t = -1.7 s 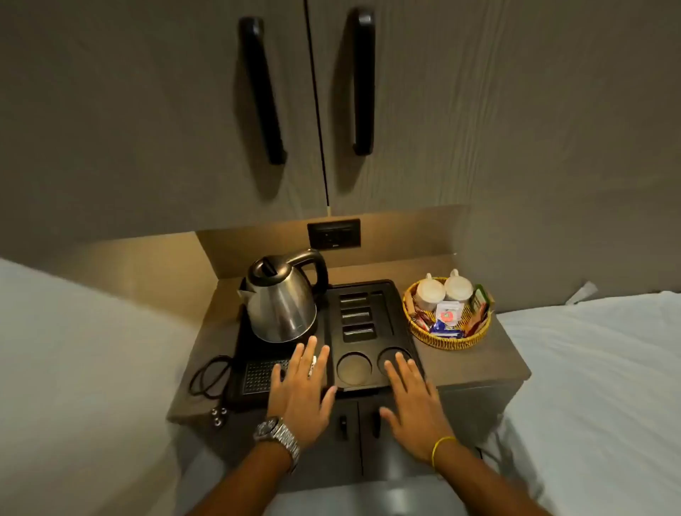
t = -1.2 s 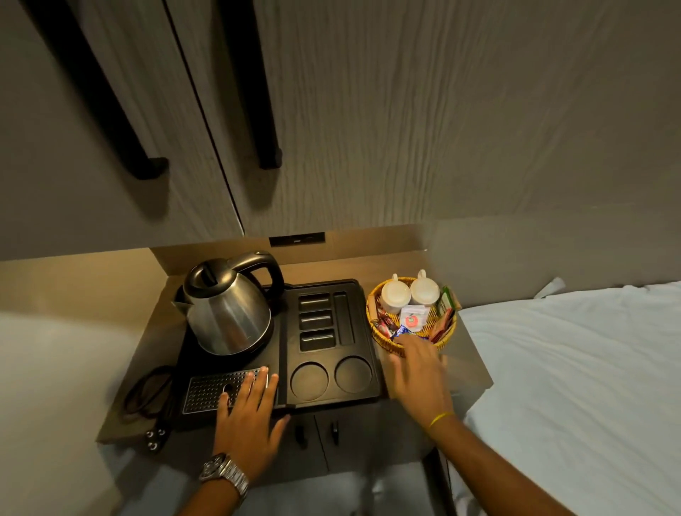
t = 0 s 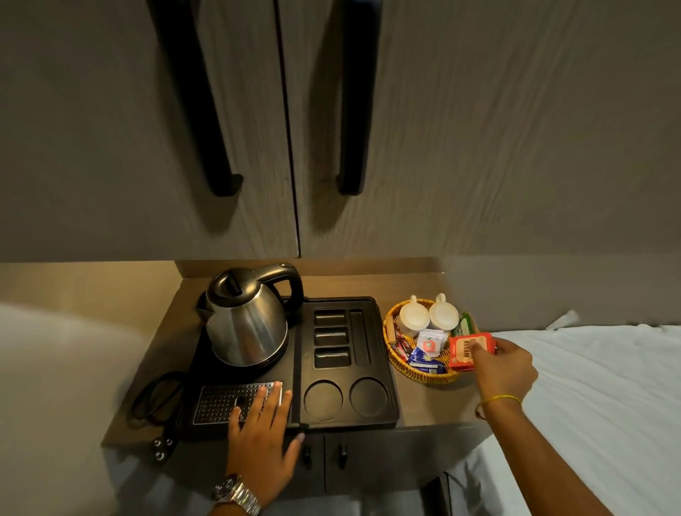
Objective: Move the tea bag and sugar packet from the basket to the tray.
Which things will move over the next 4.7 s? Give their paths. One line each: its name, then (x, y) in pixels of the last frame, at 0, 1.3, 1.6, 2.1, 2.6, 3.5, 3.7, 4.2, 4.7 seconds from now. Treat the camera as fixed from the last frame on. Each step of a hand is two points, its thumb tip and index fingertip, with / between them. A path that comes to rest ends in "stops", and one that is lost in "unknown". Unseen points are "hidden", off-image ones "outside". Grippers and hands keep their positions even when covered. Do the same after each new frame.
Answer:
orange tea bag: (469, 350) (329, 302) stops
green tea bag: (468, 323) (463, 317) (462, 319) (394, 304) (325, 327) (330, 326) stops
white sugar packet: (431, 344) (431, 344) (431, 344) (431, 344) (431, 344) (431, 344) (431, 344) (410, 332) (325, 359)
left hand: (303, 441)/(287, 402) (309, 430)/(289, 402) (312, 428)/(288, 401) (309, 439)/(291, 397) (307, 444)/(287, 400) (309, 427)/(289, 400) (310, 427)/(289, 401) (306, 436)/(288, 400) (303, 437)/(287, 399)
right hand: (469, 339)/(480, 340) (456, 317)/(468, 320) (452, 334)/(458, 333) (400, 302)/(401, 301) (331, 330)/(327, 314) (434, 342)/(438, 328) (428, 352)/(431, 326) (416, 326)/(413, 327) (332, 361)/(329, 348)

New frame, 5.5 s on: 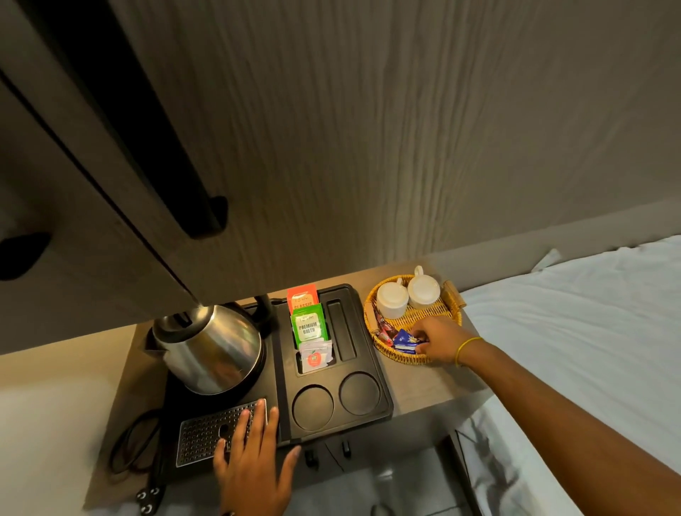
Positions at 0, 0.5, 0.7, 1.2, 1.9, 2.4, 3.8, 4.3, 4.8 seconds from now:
blue sachet: (405, 340) (408, 342) (409, 320) (343, 335) (342, 345) stops
red sachet: (385, 329) (385, 329) (385, 329) (385, 329) (382, 324) (383, 324) (333, 301) (331, 309) (336, 314)
right hand: (413, 352)/(411, 341) (418, 342)/(414, 339) (414, 328)/(411, 319) (345, 349)/(347, 342) (390, 331)/(387, 329) (381, 336)/(385, 337) (335, 324)/(341, 313) (338, 316)/(342, 309) (347, 310)/(344, 296)

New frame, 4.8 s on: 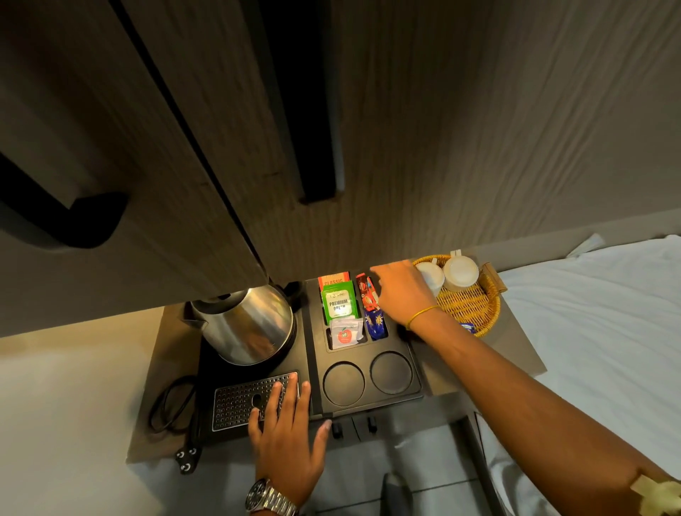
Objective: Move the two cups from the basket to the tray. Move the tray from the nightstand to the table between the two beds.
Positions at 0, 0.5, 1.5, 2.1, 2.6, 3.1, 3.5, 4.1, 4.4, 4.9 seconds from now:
white cup: (430, 278) (418, 280) (336, 383) stops
white cup: (461, 272) (461, 272) (461, 272) (450, 270) (441, 268) (389, 372) (388, 372) (388, 378) stops
black tray: (309, 352) (309, 352) (309, 352) (309, 352) (309, 352) (309, 352) (309, 352) (306, 349) (306, 359) (312, 393)
left hand: (328, 429)/(307, 389) (328, 428)/(305, 390) (327, 428)/(306, 389) (327, 429)/(306, 389) (328, 428)/(305, 388) (328, 429)/(306, 388) (324, 424)/(303, 386) (216, 375)/(206, 407) (199, 371)/(204, 411) (205, 419)/(211, 444)
right hand: (381, 289)/(378, 275) (419, 294)/(420, 269) (346, 405)/(322, 373) (423, 286)/(430, 258) (440, 286)/(444, 259) (389, 392)/(379, 347) (377, 393)/(374, 345) (381, 373)/(411, 348) (389, 362)/(410, 363) (404, 381)/(401, 398)

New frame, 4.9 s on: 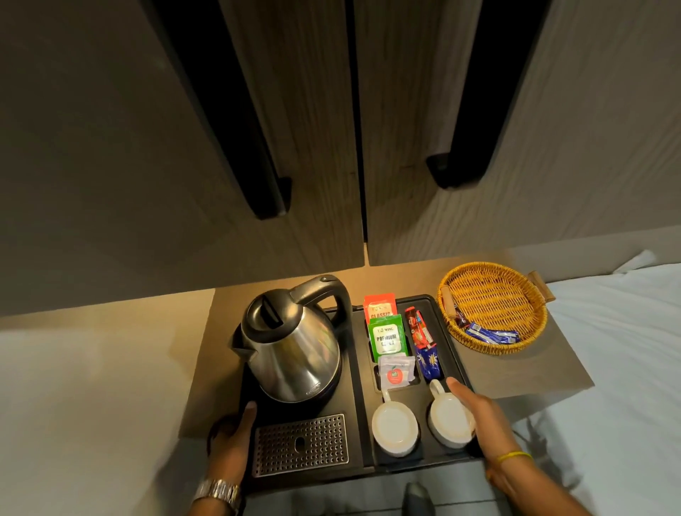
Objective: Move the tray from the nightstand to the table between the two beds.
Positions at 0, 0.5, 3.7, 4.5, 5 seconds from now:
orange tea bag: (380, 307) (383, 285) hidden outside outside
green tea bag: (387, 336) (395, 321) hidden outside outside
white sugar packet: (396, 372) (410, 361) hidden outside outside
blue sachet: (430, 362) (448, 347) hidden outside outside
red sachet: (418, 328) (429, 306) hidden outside outside
white cup: (395, 428) (418, 427) hidden outside outside
white cup: (451, 419) (480, 407) hidden outside outside
black tray: (353, 387) (362, 388) hidden outside outside
steel electric kettle: (291, 347) (276, 335) hidden outside outside
left hand: (252, 402)/(257, 427) (238, 425)/(253, 456) unknown
right hand: (447, 381)/(441, 400) (484, 367)/(472, 389) unknown

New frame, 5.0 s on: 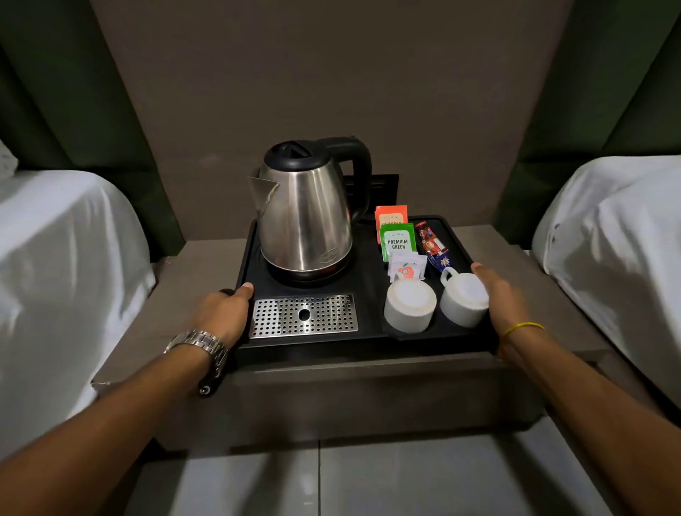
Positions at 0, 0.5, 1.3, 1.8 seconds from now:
orange tea bag: (390, 217) (391, 232) stops
red sachet: (429, 238) (427, 252) stops
black tray: (360, 282) (357, 293) (365, 295) (365, 279)
steel electric kettle: (304, 211) (309, 225) stops
left hand: (249, 283)/(246, 314) (252, 288)/(241, 318) (261, 288)/(249, 314) (265, 285)/(246, 318)
right hand: (472, 260)/(465, 279) (474, 270)/(480, 297) (470, 281)/(470, 291) (470, 280)/(463, 299)

